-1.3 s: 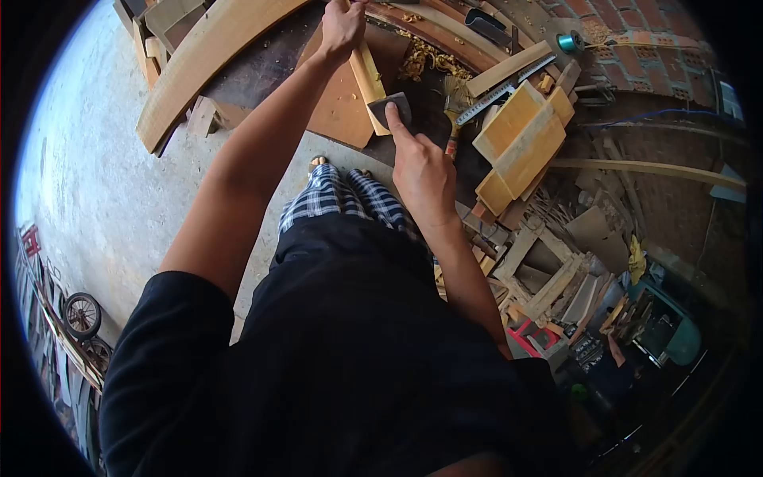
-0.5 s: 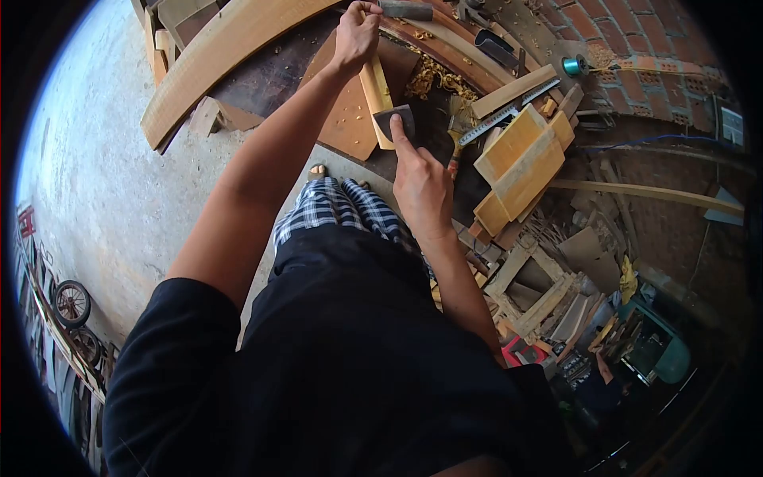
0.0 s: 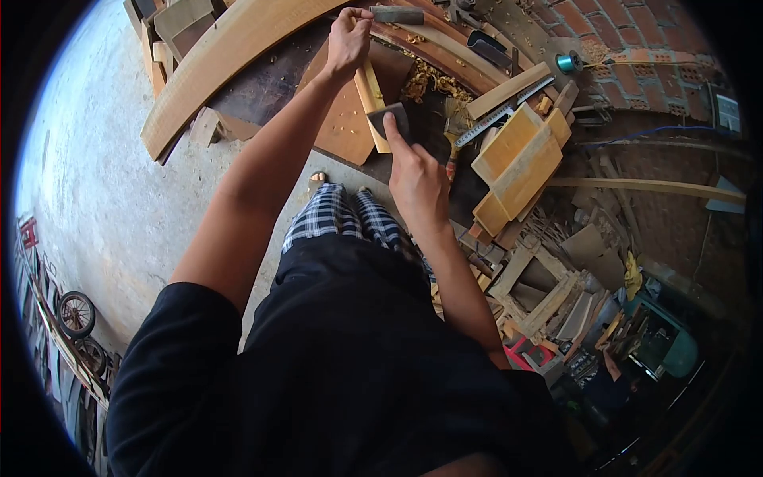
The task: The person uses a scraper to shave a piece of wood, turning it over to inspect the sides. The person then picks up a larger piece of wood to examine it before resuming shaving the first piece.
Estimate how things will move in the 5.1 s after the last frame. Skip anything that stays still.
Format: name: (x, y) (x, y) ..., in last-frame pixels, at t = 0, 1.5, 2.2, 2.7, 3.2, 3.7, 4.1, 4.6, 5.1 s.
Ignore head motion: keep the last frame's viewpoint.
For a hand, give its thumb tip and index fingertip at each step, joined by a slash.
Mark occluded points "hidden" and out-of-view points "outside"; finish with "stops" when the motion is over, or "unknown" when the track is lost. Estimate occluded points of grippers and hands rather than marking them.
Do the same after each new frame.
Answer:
wide-bladed metal scraper: (389, 122) (393, 123) (390, 117) (395, 144) (386, 99) (387, 112) (383, 101) (375, 61) (387, 96)
left hand: (369, 19)/(369, 16) (365, 19)/(367, 15) (365, 14)/(367, 9) (366, 16)/(368, 11) (372, 13)/(371, 14) (372, 10)/(371, 16) (333, 9)/(358, 32) (346, 13)/(363, 41) (356, 13)/(372, 38)
right hand: (398, 155)/(391, 118) (405, 154)/(395, 115) (402, 148)/(391, 109) (407, 176)/(395, 140) (403, 129)/(389, 93) (398, 139)/(389, 106) (392, 127)/(383, 95) (387, 90)/(379, 56) (399, 127)/(387, 86)

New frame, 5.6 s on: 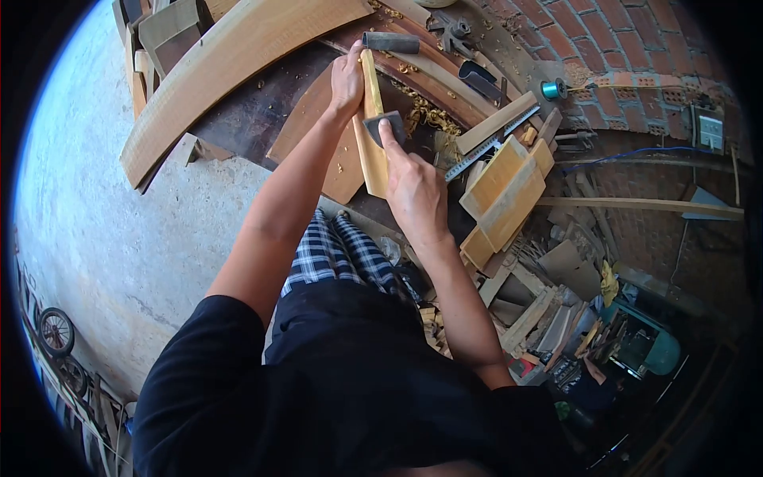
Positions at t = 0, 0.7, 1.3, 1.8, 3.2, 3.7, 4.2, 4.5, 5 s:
wide-bladed metal scraper: (385, 129) (393, 134) (401, 125) (409, 139) (424, 140) (419, 94) (420, 106) (421, 90) (421, 94)
short yellow wooden board: (370, 119) (374, 136) (378, 135) (382, 134) (392, 145) (394, 144) (395, 148) stops
left hand: (356, 42)/(365, 67) (367, 43)/(370, 72) (372, 45)/(374, 72) (376, 47)/(376, 74) (393, 53)/(399, 81) (395, 54)/(404, 79) (392, 58)/(403, 82) stops
right hand: (398, 166)/(388, 122) (404, 163)/(398, 126) (410, 159)/(401, 119) (418, 176)/(410, 135) (429, 169)/(428, 129) (426, 133)/(423, 95) (427, 137)/(424, 102) (428, 122)/(425, 88) (425, 125)/(423, 91)

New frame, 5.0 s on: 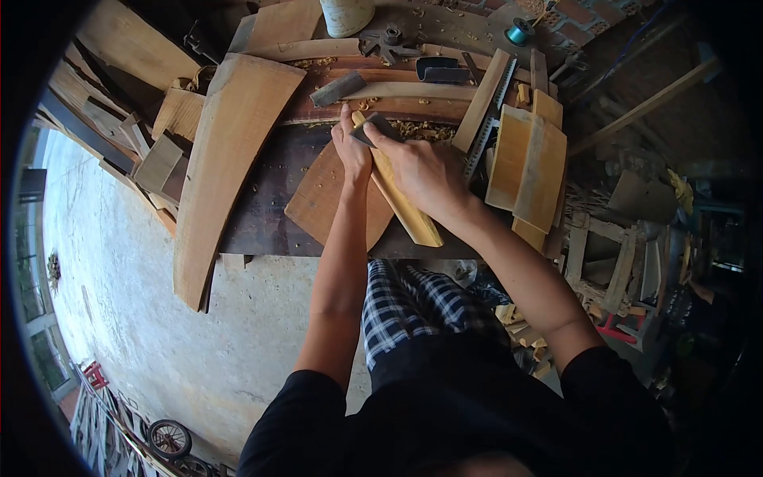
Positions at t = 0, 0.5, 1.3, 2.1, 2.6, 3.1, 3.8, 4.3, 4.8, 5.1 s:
wide-bladed metal scraper: (374, 130) (413, 178) (384, 136) (369, 103) (435, 156) (401, 155) (395, 140) (418, 172) (390, 132) (411, 158)
short yellow wooden board: (393, 188) (393, 185) (397, 184) (408, 189) (405, 185) (402, 186) (407, 189) stops
left hand: (346, 108)/(367, 114) (344, 103)/(365, 128) (345, 106)/(364, 123) (362, 107)/(375, 118) (340, 112)/(371, 131) (346, 109)/(367, 133) (353, 107)/(376, 128) (358, 107)/(375, 132) (357, 107)/(375, 130) (362, 109)/(379, 126)
right hand: (396, 156)/(374, 126) (436, 206)/(416, 171) (407, 164)/(387, 132) (390, 121)/(371, 94) (443, 176)/(436, 147) (424, 188)/(404, 155) (418, 166)/(395, 136) (440, 195)/(415, 161) (418, 164)/(395, 133) (428, 183)/(407, 149)

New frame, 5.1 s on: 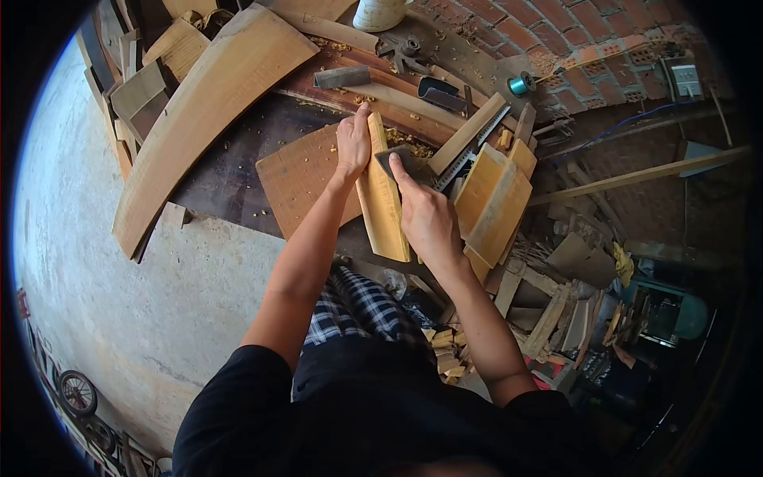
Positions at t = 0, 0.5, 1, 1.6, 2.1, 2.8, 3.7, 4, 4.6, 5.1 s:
wide-bladed metal scraper: (396, 163) (387, 128) (399, 164) (402, 169) (401, 161) (395, 138) (408, 158) stops
short yellow wooden board: (380, 196) (382, 195) (383, 196) (387, 195) (387, 196) (388, 199) (396, 193) (430, 215) (373, 196) (344, 209)
left hand: (362, 104)/(369, 125) (360, 102)/(366, 129) (366, 103)/(371, 130) (368, 103)/(372, 132) (374, 106)/(372, 133) (372, 109)/(380, 126) (293, 117)/(317, 137) (364, 113)/(365, 132) (300, 113)/(313, 75) (288, 109)/(301, 80)
right hand: (404, 191)/(396, 154) (399, 160)/(390, 128) (408, 194)/(399, 156) (412, 204)/(404, 165) (410, 192)/(402, 154) (406, 166)/(397, 132) (460, 217)/(466, 181) (501, 224)/(494, 203) (460, 211)/(483, 190) (426, 234)/(438, 194)

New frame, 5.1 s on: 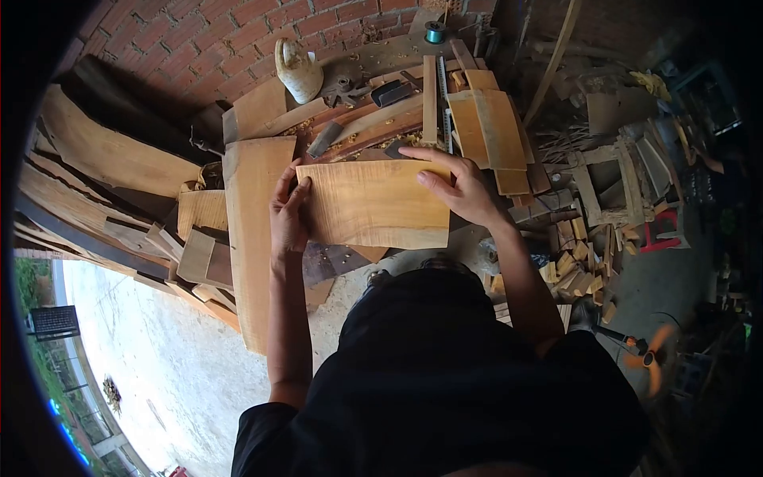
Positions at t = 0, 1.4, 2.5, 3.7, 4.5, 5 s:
wide-bladed metal scraper: (396, 148) (396, 148) (396, 148) (398, 155) (378, 194) (370, 188)
short yellow wooden board: (373, 204) (363, 189) (365, 187) (374, 196) stops
left hand: (304, 181)/(298, 162) (362, 178)/(328, 165) (354, 169)/(321, 161) (321, 153)/(338, 168) (321, 156)/(343, 167) (323, 155)/(344, 166)
right hand: (418, 178)/(406, 153) (396, 218)/(394, 209) (399, 219)/(396, 206) (425, 184)/(415, 162) (421, 215)/(399, 193) (415, 217)/(390, 191)

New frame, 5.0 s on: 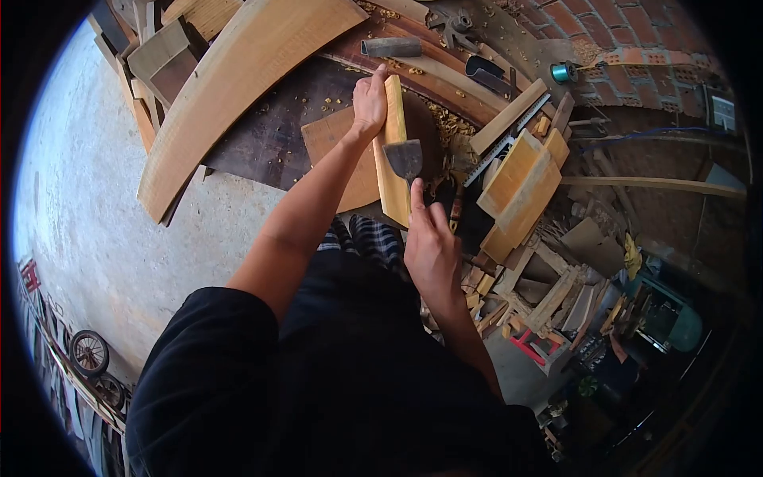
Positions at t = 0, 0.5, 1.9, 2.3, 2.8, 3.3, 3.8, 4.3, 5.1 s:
wide-bladed metal scraper: (405, 160) (402, 102) (413, 102) (406, 121) (405, 134) (402, 110) (407, 133) (405, 104) (411, 133)
short yellow wooden board: (391, 149) (389, 157) (393, 161) (390, 163) (391, 161) (390, 168) stops
left hand: (381, 64)/(385, 90) (383, 66)/(392, 87) (390, 72)/(388, 94) (389, 67)/(390, 100) (393, 68)/(392, 97) (396, 73)/(393, 102) (396, 71)/(401, 102) (395, 69)/(403, 102) (398, 75)/(399, 104)
right hand: (416, 223)/(419, 181) (414, 167)/(417, 129) (420, 154)/(425, 120) (414, 179)/(418, 137) (417, 195)/(412, 148) (412, 167)/(407, 121) (416, 189)/(413, 145) (415, 161)/(412, 117) (418, 184)/(417, 138)

